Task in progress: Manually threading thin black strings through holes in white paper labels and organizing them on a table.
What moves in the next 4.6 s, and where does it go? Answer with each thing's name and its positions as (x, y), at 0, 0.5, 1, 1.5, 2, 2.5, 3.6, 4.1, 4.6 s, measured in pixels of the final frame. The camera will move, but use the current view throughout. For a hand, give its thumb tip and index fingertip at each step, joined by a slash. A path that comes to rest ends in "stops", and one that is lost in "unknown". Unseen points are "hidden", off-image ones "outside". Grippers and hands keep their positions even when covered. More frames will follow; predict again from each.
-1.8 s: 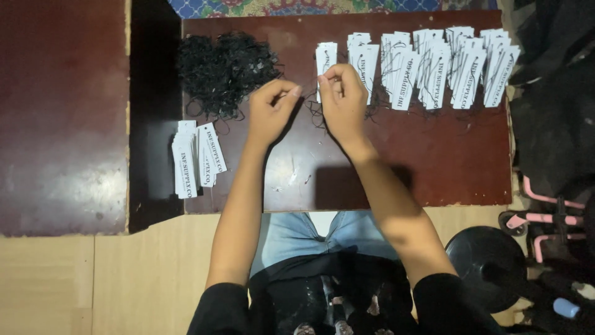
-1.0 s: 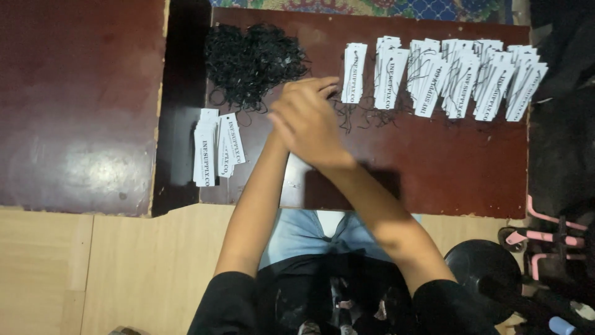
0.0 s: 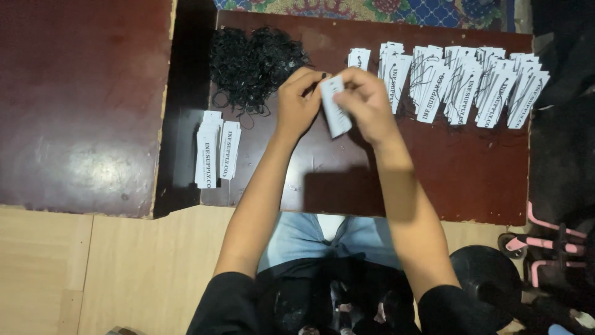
white paper label: (335, 106) (328, 119) (353, 107) (364, 101) (349, 112) (348, 111) stops
thin black string: (323, 77) (320, 78) (313, 91) (319, 96) (338, 90) (332, 94) stops
left hand: (329, 80)/(331, 78) (326, 74)/(330, 76) (280, 63)/(292, 72) (283, 70)/(296, 84) (335, 91)/(344, 78) (334, 95)/(339, 91) stops
right hand: (334, 94)/(333, 90) (326, 110)/(324, 110) (352, 95)/(349, 95) (365, 87)/(362, 86) (346, 101)/(342, 99) (344, 102)/(340, 99) (341, 98)/(338, 93) (342, 98)/(339, 93) (338, 99)/(334, 95)

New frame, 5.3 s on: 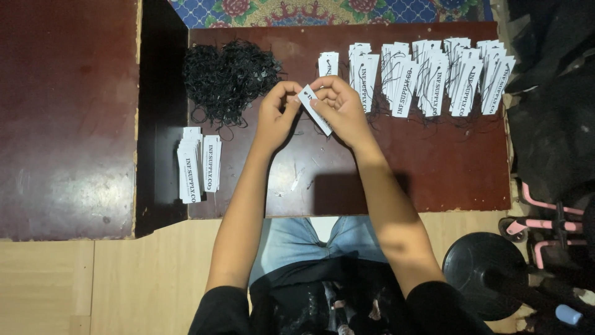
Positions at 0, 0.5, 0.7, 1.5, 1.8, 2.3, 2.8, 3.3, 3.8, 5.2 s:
white paper label: (315, 110) (311, 105) (311, 102) (311, 99) (312, 100) (313, 104) (315, 105) (314, 108) (293, 99) (282, 92)
thin black string: (302, 94) (302, 95) (300, 96) (302, 94) (302, 94) (300, 96) (303, 97) (302, 99) (295, 101) (282, 102)
left hand: (298, 94)/(304, 91) (298, 95)/(303, 93) (298, 94)/(302, 93) (297, 93)/(300, 92) (297, 94)/(300, 93) (298, 97)/(301, 94) (299, 93)/(305, 93) (299, 92)/(302, 93) (269, 77)/(276, 81) (256, 82)/(263, 82)
right hand: (311, 101)/(310, 86) (309, 103)/(306, 86) (304, 106)/(305, 89) (312, 99)/(307, 90) (308, 95)/(304, 89) (301, 100)/(303, 90) (302, 100)/(306, 100) (301, 104)/(306, 109) (308, 112)/(316, 122) (302, 118)/(298, 117)

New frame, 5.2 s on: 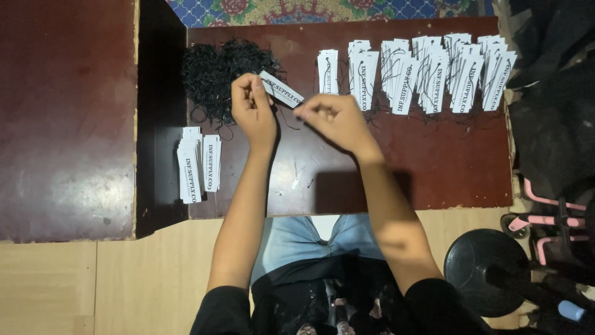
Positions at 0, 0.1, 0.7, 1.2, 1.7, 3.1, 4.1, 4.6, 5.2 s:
white paper label: (281, 90) (284, 91) (320, 81) (326, 82) stops
thin black string: (281, 100) (287, 92) (323, 89) (328, 88) hidden hidden hidden hidden hidden
thin black string: hidden hidden hidden hidden hidden (289, 93) (293, 98) (300, 92) (310, 100)
left hand: (255, 81)/(261, 80) (261, 80)/(268, 81) (309, 94)/(313, 89) (319, 105)/(321, 108) (307, 94)/(310, 94) (273, 82)/(270, 78) (286, 89)/(283, 82) (275, 87)/(279, 75) (263, 91)/(268, 78)
right hand: (301, 116)/(297, 116) (307, 102)/(304, 99) (331, 88)/(329, 82) (341, 87)/(342, 77) (337, 85)/(338, 79) (301, 102)/(300, 96) (301, 98)/(299, 100) (317, 92)/(313, 97) (340, 90)/(329, 99)

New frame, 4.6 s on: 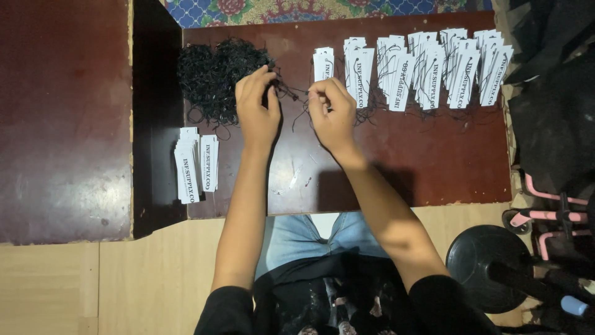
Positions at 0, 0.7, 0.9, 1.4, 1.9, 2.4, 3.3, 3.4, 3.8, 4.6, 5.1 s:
thin black string: (296, 91) (305, 99) (310, 99) (325, 92) (344, 98) (344, 101) (352, 87) (351, 85) (309, 101) (296, 102) (270, 114)
left hand: (271, 86)/(275, 74) (259, 91)/(264, 77) (272, 98)/(291, 84) (278, 90)/(282, 87) (257, 97)/(263, 83) (288, 90)/(285, 90) (265, 86)/(271, 93) (252, 83)/(257, 75) (287, 90)/(292, 75) (279, 89)/(290, 82) (265, 78)/(263, 69)
right hand: (313, 91)/(309, 95) (335, 89)/(325, 97) (333, 87)/(325, 94) (355, 83)/(344, 88) (371, 85)/(359, 88) (371, 93)/(358, 94) (371, 82)/(367, 84) (369, 79)/(361, 83) (317, 94)/(311, 101) (303, 107)/(304, 116) (281, 162)/(284, 160)

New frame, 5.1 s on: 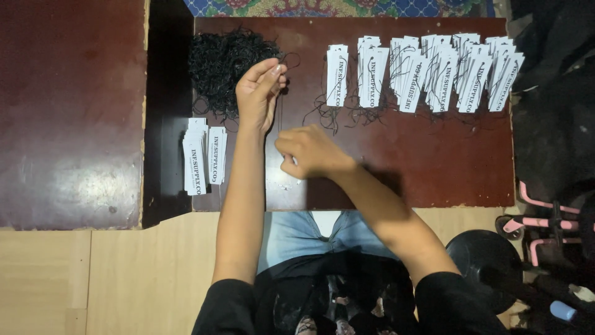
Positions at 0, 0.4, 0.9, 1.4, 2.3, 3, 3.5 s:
white paper label: (217, 155) (217, 155) (217, 155) (216, 156) (309, 97) (313, 90) (311, 92)
thin black string: (282, 107) (296, 101) (300, 88) (301, 87) (287, 92) (291, 99) (293, 100)
left hand: (279, 71)/(276, 61) (303, 80)/(306, 76) (299, 80)/(307, 73) (300, 80)/(306, 76) (291, 69)/(298, 75) (297, 74)/(300, 82) (298, 79)/(299, 89)
right hand: (291, 156)/(294, 154) (267, 148)/(277, 152) (215, 150)/(219, 130) (225, 140)/(222, 130) (305, 86)/(311, 70) (308, 86)/(314, 70) (309, 85)/(307, 87)

